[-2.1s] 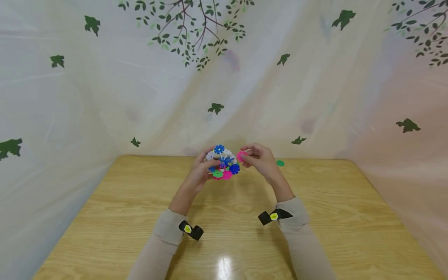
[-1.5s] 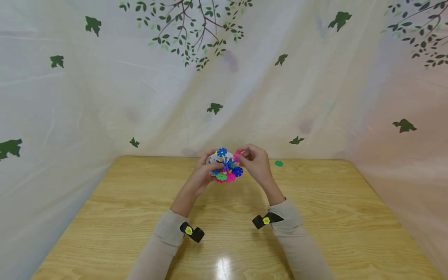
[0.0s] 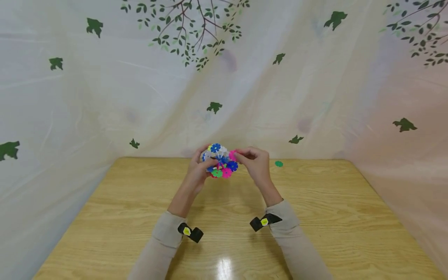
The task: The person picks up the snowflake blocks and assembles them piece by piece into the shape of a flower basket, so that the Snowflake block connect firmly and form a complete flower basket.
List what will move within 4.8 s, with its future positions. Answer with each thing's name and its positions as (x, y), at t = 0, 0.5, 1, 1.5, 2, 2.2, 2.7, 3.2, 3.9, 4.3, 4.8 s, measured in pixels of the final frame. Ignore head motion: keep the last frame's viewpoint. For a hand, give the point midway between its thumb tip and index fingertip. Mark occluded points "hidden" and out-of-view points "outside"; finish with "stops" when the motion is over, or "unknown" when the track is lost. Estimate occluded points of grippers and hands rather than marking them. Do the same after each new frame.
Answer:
pink snowflake block: (233, 156) (236, 155) (235, 153) (232, 159) (232, 163) (229, 162) (228, 161) (228, 162) (233, 164) (234, 165) (236, 166)
green snowflake block: (279, 163) (279, 163) (279, 163) (279, 163) (279, 163) (279, 163) (279, 163) (276, 165) (243, 152) (237, 155) (236, 155)
right hand: (235, 152) (237, 154) (237, 150) (235, 155) (238, 157) (252, 152) (274, 161) (278, 166) (247, 150) (241, 153) (240, 154)

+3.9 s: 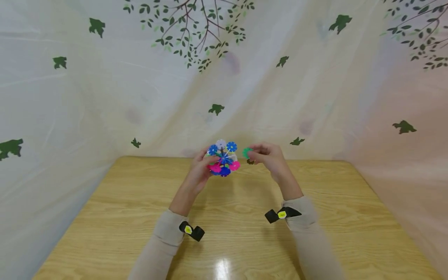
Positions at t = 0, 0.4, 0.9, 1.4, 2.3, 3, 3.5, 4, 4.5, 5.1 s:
multicolored snowflake block basket: (223, 159) (225, 159) (227, 160) (226, 158) (224, 156) (240, 163) (258, 174) (268, 180) (274, 183) (276, 185)
pink snowflake block: (234, 166) (236, 166) (239, 167) (236, 167) (234, 166) (250, 169) (267, 178) (276, 183) (283, 187) (286, 187)
green snowflake block: (247, 153) (241, 157) (240, 157) (238, 156) (236, 155) (253, 159) (270, 168) (279, 175) (284, 178) (286, 179)
left hand: (218, 152) (219, 152) (221, 153) (220, 151) (218, 149) (229, 154) (246, 162) (255, 168) (262, 172) (264, 173)
right hand: (249, 151) (243, 154) (242, 156) (241, 156) (239, 154) (252, 155) (268, 165) (276, 171) (282, 175) (283, 175)

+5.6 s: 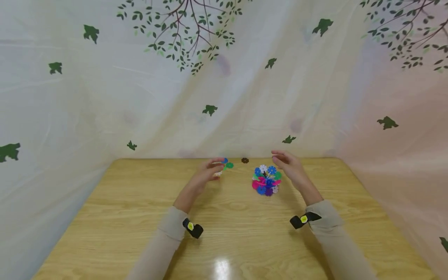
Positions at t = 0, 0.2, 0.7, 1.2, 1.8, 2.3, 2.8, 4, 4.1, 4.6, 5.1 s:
white snowflake block: (192, 185) (192, 185) (192, 185) (191, 186) (193, 186) (202, 162) (208, 156) (212, 158) (211, 158) (200, 156) (200, 158)
white snowflake block: (218, 173) (218, 173) (218, 173) (217, 173) (220, 176) (222, 160) (221, 152) (218, 154) (217, 154) (206, 151) (206, 151)
left hand: (225, 164) (201, 165) (193, 183) (192, 186) (193, 186) (203, 160) (208, 154) (212, 156) (211, 155) (200, 153) (202, 154)
right hand: (273, 155) (253, 151) (221, 167) (217, 173) (220, 177) (222, 158) (223, 151) (219, 154) (218, 154) (211, 165) (209, 170)

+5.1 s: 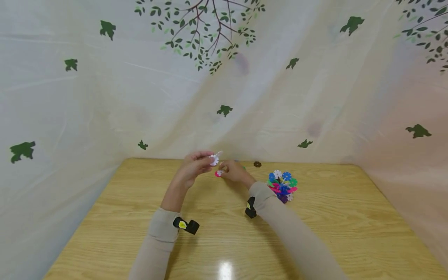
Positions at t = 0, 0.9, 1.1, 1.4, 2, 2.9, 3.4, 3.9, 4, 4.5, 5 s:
white snowflake block: (214, 160) (222, 163) (223, 163) (223, 164) (222, 164) (221, 166) (210, 169) (206, 167) (206, 167) (207, 168) (212, 171)
white snowflake block: (219, 153) (228, 157) (228, 157) (229, 159) (229, 160) (228, 161) hidden hidden hidden hidden hidden
white snowflake block: (221, 173) (237, 156) (237, 155) (236, 156) (235, 155) (234, 156) (217, 156) (211, 152) (211, 152) (212, 154) (218, 157)
pink snowflake block: (218, 174) (218, 174) (218, 174) (218, 174) (218, 174) (218, 174) (218, 174) (218, 174) (219, 174) (223, 178) (230, 157)
left hand: (215, 157) (222, 160) (223, 161) (223, 161) (228, 161) (227, 161) (219, 154) (212, 151) (212, 151) (214, 152) (218, 156)
right hand: (220, 172) (238, 156) (239, 153) (239, 153) (237, 153) (235, 156) (225, 156) (219, 173) (219, 173) (223, 174) (231, 157)

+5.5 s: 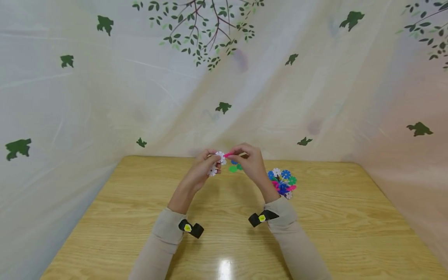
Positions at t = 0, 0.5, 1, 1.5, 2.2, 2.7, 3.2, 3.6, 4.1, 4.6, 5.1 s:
white snowflake block: (213, 171) (214, 172) (215, 172) (206, 168) (205, 166) (204, 167) (206, 168) (207, 168) stops
white snowflake block: (220, 156) (221, 157) (221, 157) (211, 152) (210, 152) (210, 152) (211, 152) (211, 152) (213, 152) stops
pink snowflake block: (228, 155) (230, 156) (229, 155) (218, 152) (216, 148) (217, 149) (218, 149) stops
light green snowflake block: (233, 169) (233, 169) (233, 169) (233, 169) (232, 168) (233, 171) (232, 149) (230, 148) stops
left hand: (221, 155) (223, 157) (223, 156) (215, 152) (215, 148) (217, 146) (219, 148) (222, 149) (223, 149) (223, 152) (224, 153)
right hand: (229, 154) (230, 155) (229, 155) (229, 158) (233, 168) (234, 170) (235, 146) (233, 146) (234, 146) (233, 149) (233, 150)

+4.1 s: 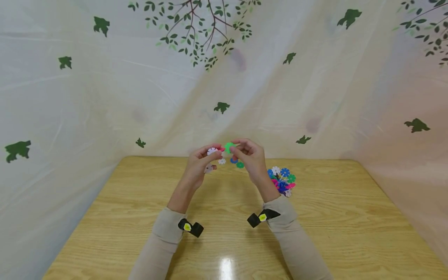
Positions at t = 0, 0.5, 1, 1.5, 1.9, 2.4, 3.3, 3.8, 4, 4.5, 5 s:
white snowflake block: (208, 169) (207, 170) (208, 172) (215, 186) (206, 179) (206, 180) (206, 182) (208, 183) stops
white snowflake block: hidden hidden hidden (213, 177) (204, 170) (205, 171) (205, 174) (207, 175) stops
white snowflake block: (212, 152) (213, 155) (212, 155) (214, 170) (204, 164) (205, 165) (205, 169) (207, 169) stops
pink snowflake block: (220, 149) (221, 151) (220, 151) (218, 165) (209, 160) (209, 160) stops
light green snowflake block: (229, 148) (229, 151) (229, 151) (222, 158) (214, 152) (214, 152) (215, 155) (217, 156) stops
dark green snowflake block: (240, 165) (240, 165) (240, 165) (240, 165) (240, 165) (240, 163) (237, 168) (234, 173) (230, 163) (226, 153) (225, 153)
right hand: (232, 145) (232, 148) (231, 150) (224, 152) (228, 149) (237, 161) (239, 167) (236, 170) (233, 161) (229, 152) (227, 153)

